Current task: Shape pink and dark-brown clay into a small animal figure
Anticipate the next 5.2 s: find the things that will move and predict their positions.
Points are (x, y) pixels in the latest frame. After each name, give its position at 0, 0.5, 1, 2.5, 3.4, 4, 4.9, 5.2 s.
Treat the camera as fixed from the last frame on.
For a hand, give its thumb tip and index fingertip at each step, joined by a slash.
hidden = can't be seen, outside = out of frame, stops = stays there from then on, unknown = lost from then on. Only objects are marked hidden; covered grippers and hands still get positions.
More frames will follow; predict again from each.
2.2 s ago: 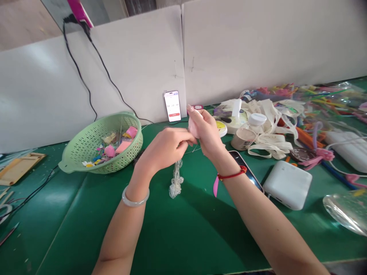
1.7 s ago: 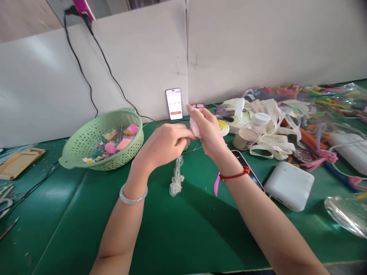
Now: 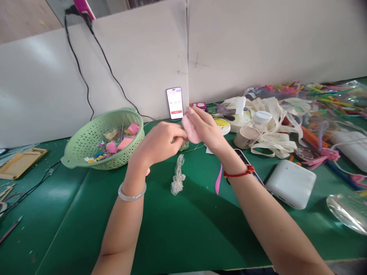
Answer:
pale pink clay piece: (191, 129) (193, 137) (196, 140) (191, 121) (176, 118) (176, 123) stops
left hand: (177, 138)/(185, 148) (175, 141)/(190, 151) (174, 144)/(191, 155) (193, 124)/(188, 122) (187, 122)/(184, 95) (168, 105)/(191, 105) (174, 111)/(193, 111) (173, 109)/(192, 108)
right hand: (185, 103)/(193, 124) (181, 115)/(181, 124) (182, 124)/(177, 125) (189, 111)/(191, 119) (193, 106)/(196, 118) (171, 139)/(181, 138) (169, 136)/(179, 136) (169, 136)/(181, 136)

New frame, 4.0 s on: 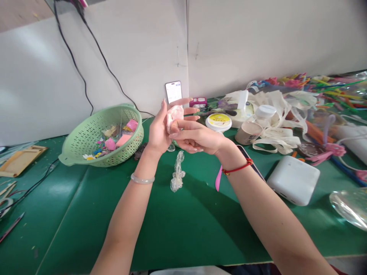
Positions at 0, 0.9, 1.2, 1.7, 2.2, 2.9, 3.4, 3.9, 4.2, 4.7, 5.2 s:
pale pink clay piece: (175, 118) (175, 120) (175, 119) (175, 120) (176, 122) (183, 123) (179, 123) (175, 121) (170, 119) (174, 117) (159, 117)
left hand: (166, 99)/(190, 99) (173, 105)/(192, 105) (172, 103)/(192, 103) (172, 102)/(189, 104) (167, 98)/(189, 96) (173, 98)/(195, 94) (172, 96)/(192, 96) (169, 98)/(187, 95) (167, 96)/(188, 104) (173, 101)/(189, 113) (150, 96)/(174, 102)
right hand: (169, 135)/(179, 134) (168, 132)/(178, 132) (167, 132)/(180, 132) (169, 127)/(181, 127) (182, 108)/(181, 104) (184, 105)/(181, 103) unknown

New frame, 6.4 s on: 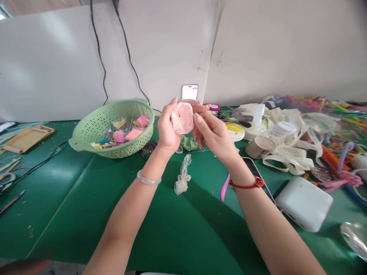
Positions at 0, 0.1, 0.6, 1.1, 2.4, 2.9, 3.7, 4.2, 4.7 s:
pale pink clay piece: (182, 118) (183, 118) (187, 120) (193, 119) (199, 119) (199, 117) (197, 121) (191, 122) (190, 118)
left hand: (174, 95)/(197, 102) (175, 94)/(197, 100) (179, 94)/(203, 105) (189, 93)/(212, 109) (194, 102)/(216, 113) (198, 103)/(215, 115) (199, 104)/(213, 119) (191, 102)/(207, 116) (191, 100)/(200, 104)
right hand: (195, 115)/(196, 128) (193, 117)/(193, 127) (193, 118)/(199, 137) (196, 119)/(205, 131) (187, 137)/(199, 134) (193, 137)/(204, 133) (189, 146)/(199, 141) (188, 148)/(200, 142) (186, 126)/(193, 129)

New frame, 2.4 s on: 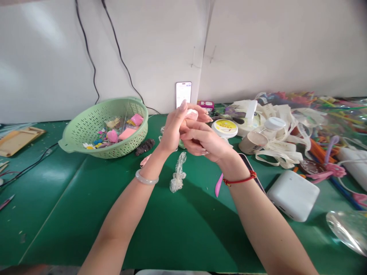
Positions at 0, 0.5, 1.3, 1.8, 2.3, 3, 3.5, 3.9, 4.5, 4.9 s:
pale pink clay piece: (190, 117) (191, 116) (189, 119) (183, 121) (183, 116) (193, 117) (195, 120) (193, 119) (195, 118) (192, 121)
left hand: (185, 100)/(207, 111) (189, 101)/(207, 113) (190, 102)/(205, 117) (183, 100)/(199, 113) (183, 99)/(192, 102) (194, 109)/(194, 110) (196, 110)/(197, 120) (195, 107)/(195, 115) (197, 110)/(192, 116) (195, 109)/(196, 119)
right hand: (180, 136)/(191, 133) (186, 135)/(196, 131) (182, 144)/(192, 139) (181, 147)/(192, 140) (179, 125)/(186, 127) (202, 112)/(201, 119) (202, 110)/(199, 117) (199, 116)/(200, 119) (199, 116)/(199, 118) (199, 111)/(196, 118)

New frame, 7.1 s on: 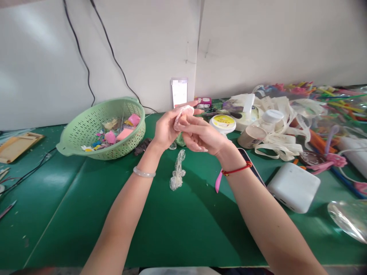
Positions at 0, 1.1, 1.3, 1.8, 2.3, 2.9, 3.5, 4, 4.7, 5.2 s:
left hand: (183, 107)/(198, 106) (182, 99)/(201, 107) (177, 99)/(199, 103) (180, 98)/(199, 108) (184, 101)/(202, 110) (180, 100)/(199, 112) (182, 101)/(202, 112) (180, 101)/(200, 106) (175, 98)/(198, 102) (176, 100)/(196, 104)
right hand: (175, 124)/(184, 126) (173, 122)/(187, 126) (175, 125)/(188, 126) (177, 125)/(190, 125) (175, 127)/(190, 131) (176, 135)/(191, 134) (178, 132)/(190, 129) (179, 128)/(189, 128) (179, 140)/(192, 135) (178, 131)/(188, 131)

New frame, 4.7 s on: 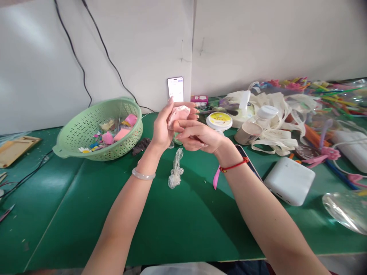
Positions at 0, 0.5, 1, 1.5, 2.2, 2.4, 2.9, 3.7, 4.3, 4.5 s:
pale pink clay piece: (178, 116) (180, 116) (181, 111) (174, 120) (176, 123) (177, 122) (174, 120) (168, 112) (168, 115) (171, 115)
left hand: (171, 97)/(193, 101) (172, 99)/(192, 102) (166, 98)/(190, 98) (159, 96)/(185, 105) (169, 97)/(191, 112) (171, 99)/(193, 114) (166, 98)/(189, 108) (155, 94)/(177, 103) (155, 96)/(175, 106) (158, 95)/(177, 107)
right hand: (176, 139)/(188, 133) (174, 130)/(185, 129) (175, 120)/(179, 123) (180, 109)/(193, 127) (176, 125)/(191, 129) (173, 127)/(188, 129) (174, 130)/(182, 132) (170, 122)/(169, 123) (170, 123)/(173, 126) (175, 118)/(176, 126)

